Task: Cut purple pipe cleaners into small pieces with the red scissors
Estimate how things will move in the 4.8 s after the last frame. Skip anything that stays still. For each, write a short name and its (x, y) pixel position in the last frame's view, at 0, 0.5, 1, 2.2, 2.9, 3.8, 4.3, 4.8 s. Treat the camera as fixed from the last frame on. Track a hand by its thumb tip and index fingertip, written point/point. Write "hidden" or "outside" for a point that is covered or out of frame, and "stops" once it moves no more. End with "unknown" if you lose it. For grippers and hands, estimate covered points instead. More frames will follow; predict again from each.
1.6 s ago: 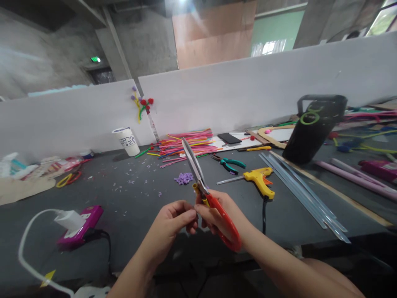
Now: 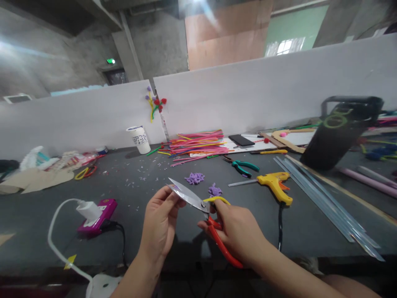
red-handled scissors: (208, 210) (208, 210) (211, 208) (216, 198) (209, 208) (209, 209) (221, 193) (217, 198)
short purple pipe cleaner piece: (178, 190) (178, 190) (181, 192) (211, 214) (179, 191) (179, 191) (199, 203) (209, 210)
left hand: (179, 192)/(179, 188) (179, 191)/(179, 188) (181, 193)/(183, 194) (208, 218)/(212, 219) (181, 194)/(182, 193) (181, 193)/(181, 191) (201, 206)/(200, 208) (210, 214)/(212, 220)
right hand: (200, 222)/(212, 215) (200, 221)/(214, 218) (202, 221)/(216, 221) (213, 212)/(215, 212) (203, 220)/(215, 214) (205, 218)/(218, 215) (208, 204)/(214, 210) (212, 214)/(213, 214)

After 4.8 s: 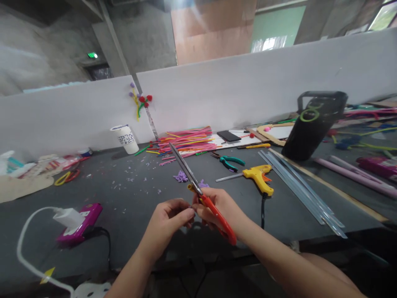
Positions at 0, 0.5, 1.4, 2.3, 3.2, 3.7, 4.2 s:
red-handled scissors: (201, 195) (205, 187) (209, 185) (224, 170) (221, 171) (204, 185) (208, 187)
short purple pipe cleaner piece: hidden hidden hidden hidden (176, 178) (195, 200) (196, 197)
left hand: (194, 211)/(196, 217) (178, 197)/(179, 194) (192, 207)/(191, 210) (192, 185)/(193, 190) (176, 180)/(176, 180) (195, 203)/(192, 191) (188, 199)/(190, 199)
right hand: (196, 211)/(197, 211) (196, 204)/(198, 206) (195, 197)/(199, 203) (213, 178)/(218, 181) (213, 181)/(216, 183) (196, 200)/(199, 202) (199, 196)/(201, 199)

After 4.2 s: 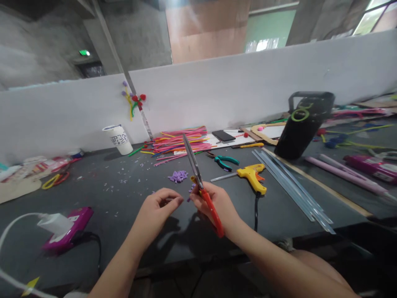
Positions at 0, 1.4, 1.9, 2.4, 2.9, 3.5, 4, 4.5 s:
red-handled scissors: (202, 188) (192, 203) (192, 204) (191, 204) (193, 201) (200, 192) (198, 193) (194, 204)
short purple pipe cleaner piece: (189, 199) (157, 186) (157, 186) (157, 185) (166, 188) (191, 212) (189, 205) (162, 188)
left hand: (182, 201)/(184, 201) (160, 188)/(161, 185) (159, 188)/(161, 185) (158, 187)/(160, 185) (167, 189)/(169, 191) (192, 211)/(195, 215) (190, 209)/(190, 207) (164, 189)/(166, 188)
right hand: (192, 197)/(194, 200) (190, 214)/(198, 207) (188, 215)/(199, 208) (188, 214)/(198, 209) (187, 212)/(196, 212) (193, 208)/(194, 207) (190, 206)/(195, 206) (187, 219)/(199, 207)

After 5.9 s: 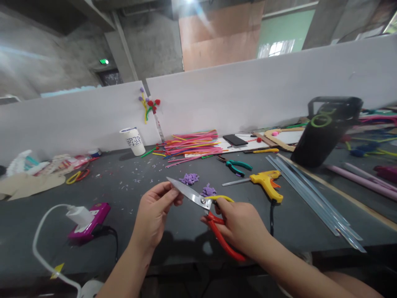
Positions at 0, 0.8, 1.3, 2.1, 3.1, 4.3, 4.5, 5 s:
red-handled scissors: (207, 207) (214, 197) (213, 200) (208, 207) (207, 205) (216, 195) (214, 197) (208, 207)
short purple pipe cleaner piece: (177, 187) (206, 210) (190, 195) (177, 188) (180, 188) (207, 210) (207, 210) (178, 189)
left hand: (179, 189)/(180, 187) (206, 209)/(208, 212) (192, 197)/(191, 196) (181, 191)/(182, 190) (181, 190)/(181, 188) (203, 210)/(204, 209) (205, 211)/(207, 213) (181, 191)/(183, 191)
right hand: (206, 217)/(219, 216) (212, 212)/(212, 210) (206, 210)/(210, 207) (206, 215)/(215, 212) (203, 216)/(215, 216) (211, 211)/(212, 209) (209, 211)/(211, 210) (201, 219)/(212, 210)

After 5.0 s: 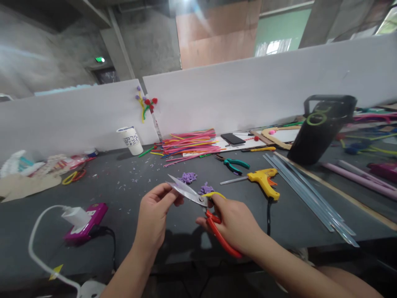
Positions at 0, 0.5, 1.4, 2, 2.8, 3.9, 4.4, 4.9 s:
red-handled scissors: (205, 205) (206, 205) (205, 205) (214, 191) (215, 190) (205, 205) (203, 207) (202, 207)
short purple pipe cleaner piece: (176, 188) (174, 187) (176, 186) (204, 211) (205, 206) (174, 187) (171, 187) (170, 188)
left hand: (179, 190)/(181, 190) (177, 188)/(179, 188) (175, 188)/(176, 185) (206, 213)/(206, 217) (198, 205)/(198, 201) (175, 190)/(176, 189) (173, 191)/(174, 191) (171, 191)/(171, 191)
right hand: (199, 218)/(209, 208) (203, 213)/(214, 211) (202, 215)/(214, 212) (204, 206)/(207, 208) (205, 203)/(209, 205) (200, 216)/(211, 209) stops

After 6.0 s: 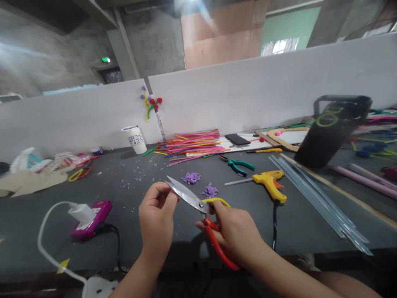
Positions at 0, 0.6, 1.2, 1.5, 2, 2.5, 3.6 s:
red-handled scissors: (205, 209) (204, 209) (222, 183) (219, 188) (221, 186) (216, 195) (210, 208)
short purple pipe cleaner piece: (174, 187) (174, 187) (201, 198) (209, 206) (211, 204) (191, 190) (180, 187)
left hand: (174, 190)/(175, 192) (174, 190)/(174, 190) (202, 201)/(201, 203) (210, 209)/(209, 215) (206, 205)/(206, 205) (191, 192)/(190, 193) (182, 189)/(183, 188)
right hand: (198, 222)/(211, 215) (199, 221)/(212, 216) (209, 197)/(211, 200) (209, 204)/(213, 207) (212, 200)/(213, 202) (206, 211)/(214, 205) (205, 219)/(217, 214)

